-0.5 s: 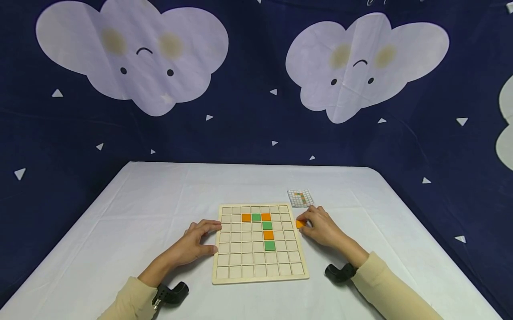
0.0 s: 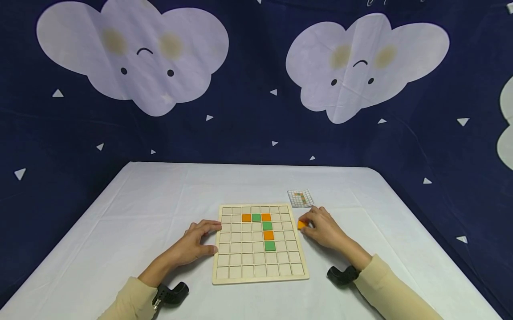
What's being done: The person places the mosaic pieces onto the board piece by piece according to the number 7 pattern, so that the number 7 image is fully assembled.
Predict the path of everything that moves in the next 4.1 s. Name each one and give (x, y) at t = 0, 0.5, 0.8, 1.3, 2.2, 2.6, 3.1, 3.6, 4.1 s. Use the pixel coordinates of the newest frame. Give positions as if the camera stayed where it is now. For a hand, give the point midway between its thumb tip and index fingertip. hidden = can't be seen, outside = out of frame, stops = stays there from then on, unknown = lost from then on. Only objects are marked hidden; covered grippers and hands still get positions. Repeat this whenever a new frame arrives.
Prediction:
orange square mosaic tile: (301, 225) (298, 226) (294, 229) (288, 237) (278, 249) (275, 252) (272, 255) (271, 257) hidden
right hand: (302, 226) (299, 227) (295, 231) (287, 238) (278, 250) (274, 254) (270, 258) (269, 259) unknown

